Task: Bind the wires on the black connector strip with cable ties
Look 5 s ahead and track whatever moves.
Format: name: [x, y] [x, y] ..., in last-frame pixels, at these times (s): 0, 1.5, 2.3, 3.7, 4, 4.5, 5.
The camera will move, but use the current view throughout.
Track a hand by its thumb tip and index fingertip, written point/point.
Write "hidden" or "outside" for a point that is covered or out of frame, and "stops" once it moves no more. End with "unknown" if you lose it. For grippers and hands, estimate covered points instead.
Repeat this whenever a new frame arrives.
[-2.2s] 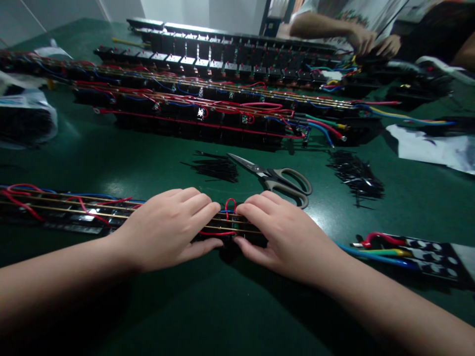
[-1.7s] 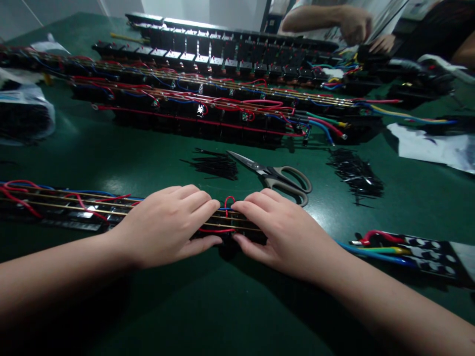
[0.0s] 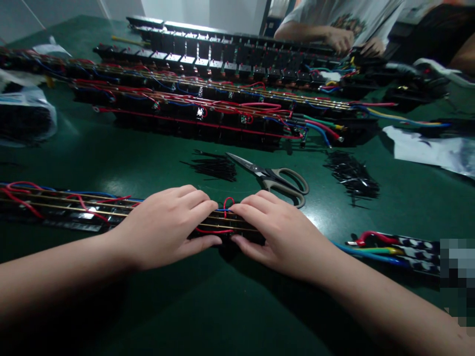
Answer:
black cable tie: hidden hidden hidden hidden hidden [201, 168] [232, 202]
left hand: [219, 235]/[213, 215] [184, 165]/[183, 171] [189, 166]/[184, 171] [189, 170]/[188, 173] [189, 169]/[186, 174] [192, 167]/[190, 170] [211, 201]/[212, 207]
right hand: [235, 234]/[229, 215] [235, 236]/[228, 215] [235, 237]/[228, 215] [234, 235]/[229, 216] [235, 236]/[229, 215] [235, 237]/[230, 217] [251, 207]/[247, 207]

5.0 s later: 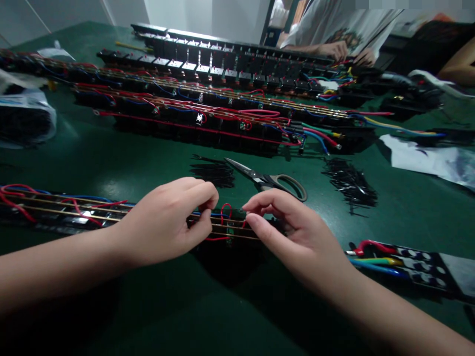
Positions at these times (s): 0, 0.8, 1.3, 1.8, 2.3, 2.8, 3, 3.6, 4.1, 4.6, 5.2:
black cable tie: [229, 209] [232, 210] [233, 211] [233, 210] [233, 211] [243, 206] [244, 205] [242, 207] stops
left hand: [208, 207]/[209, 213] [213, 209]/[214, 212] [218, 208]/[217, 213] [217, 210]/[214, 217] stops
right hand: [248, 214]/[244, 214] [243, 215]/[242, 214] [245, 215]/[244, 213] [245, 214]/[242, 212] [243, 216]/[243, 213] [256, 197]/[261, 200] [258, 193]/[263, 196] [254, 195]/[262, 196] [254, 197]/[262, 197] [251, 200]/[261, 198] [252, 200]/[262, 199]

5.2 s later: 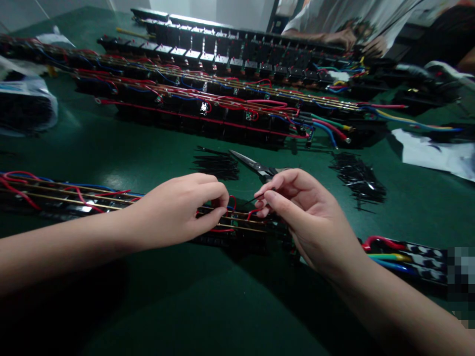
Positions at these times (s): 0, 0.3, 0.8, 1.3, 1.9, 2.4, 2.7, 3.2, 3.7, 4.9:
black cable tie: [249, 201] [253, 204] [254, 205] [253, 204] [247, 210] [242, 212] [240, 212] [240, 216] stops
left hand: [222, 205]/[219, 211] [223, 211]/[223, 209] [222, 222]/[226, 209] [223, 222]/[226, 211] [224, 223]/[228, 210] [227, 220]/[228, 208] [227, 219]/[228, 206] [227, 229]/[225, 233] [229, 242]/[231, 250] [233, 224]/[235, 232]
right hand: [259, 191]/[269, 190] [260, 193]/[271, 192] [260, 195]/[271, 192] [260, 193]/[271, 191] [252, 201]/[259, 199] [250, 208]/[250, 206] [251, 212]/[246, 214] [248, 215]/[242, 217] stops

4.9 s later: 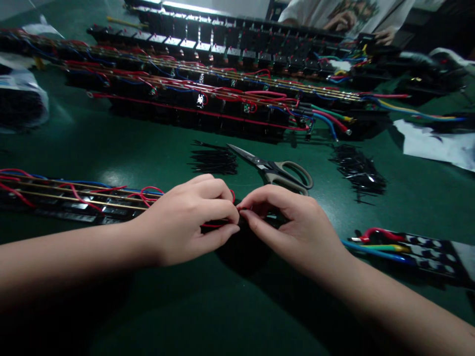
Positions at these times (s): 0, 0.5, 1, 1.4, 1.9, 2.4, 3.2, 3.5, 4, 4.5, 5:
right hand: [247, 210]/[239, 213] [245, 212]/[238, 214] [244, 213]/[237, 214] [244, 213]/[237, 215] [246, 214]/[237, 215] [246, 217]/[236, 224] [243, 216]/[237, 219] [243, 217]/[239, 221] [245, 210]/[239, 220] [249, 206]/[241, 215] [248, 218]/[241, 215]

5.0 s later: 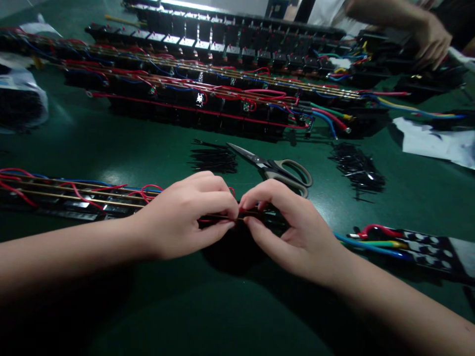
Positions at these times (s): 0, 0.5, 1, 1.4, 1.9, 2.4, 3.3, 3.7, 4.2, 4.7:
black cable tie: [239, 219] [234, 226] [231, 231] stops
left hand: [230, 213]/[231, 222] [232, 242]/[224, 243] [220, 267]/[232, 261] [225, 270]/[227, 260] [223, 255]/[232, 260] [226, 244]/[232, 245] [228, 259]/[238, 250] [221, 251]/[236, 253] [222, 256]/[234, 259] [229, 255]/[226, 255]
right hand: [248, 216]/[242, 213] [234, 225]/[230, 209] [238, 222]/[230, 215] [238, 221]/[229, 218] [238, 221]/[232, 218] [237, 224]/[231, 221] [239, 223]/[231, 221] [238, 221]/[229, 218] stops

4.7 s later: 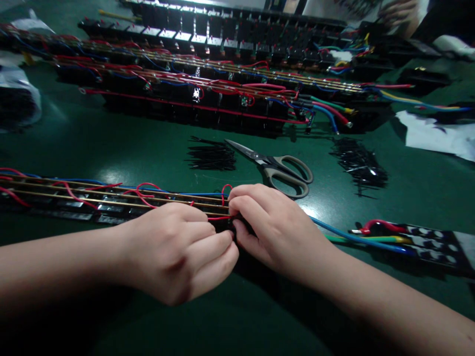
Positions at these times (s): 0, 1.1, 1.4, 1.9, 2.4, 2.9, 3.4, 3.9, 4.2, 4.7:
black cable tie: hidden hidden hidden hidden [197, 152] [206, 152] [241, 185] [245, 195] [248, 195] [256, 188]
left hand: [226, 254]/[225, 254] [232, 282]/[229, 260] [195, 156]/[198, 155] [192, 156]/[195, 154] [189, 155]/[189, 160] [194, 152]/[195, 156] [214, 189]/[217, 187] [224, 209]/[231, 207] [227, 212]/[233, 208] [234, 213]/[229, 187]
right hand: [237, 216]/[228, 213] [241, 215]/[231, 214] [243, 214]/[234, 214] [244, 213]/[235, 215] [243, 213]/[236, 215] [243, 212]/[236, 211] [257, 175]/[256, 184] [258, 173]/[259, 182] [261, 172]/[260, 182] [263, 168]/[267, 174]

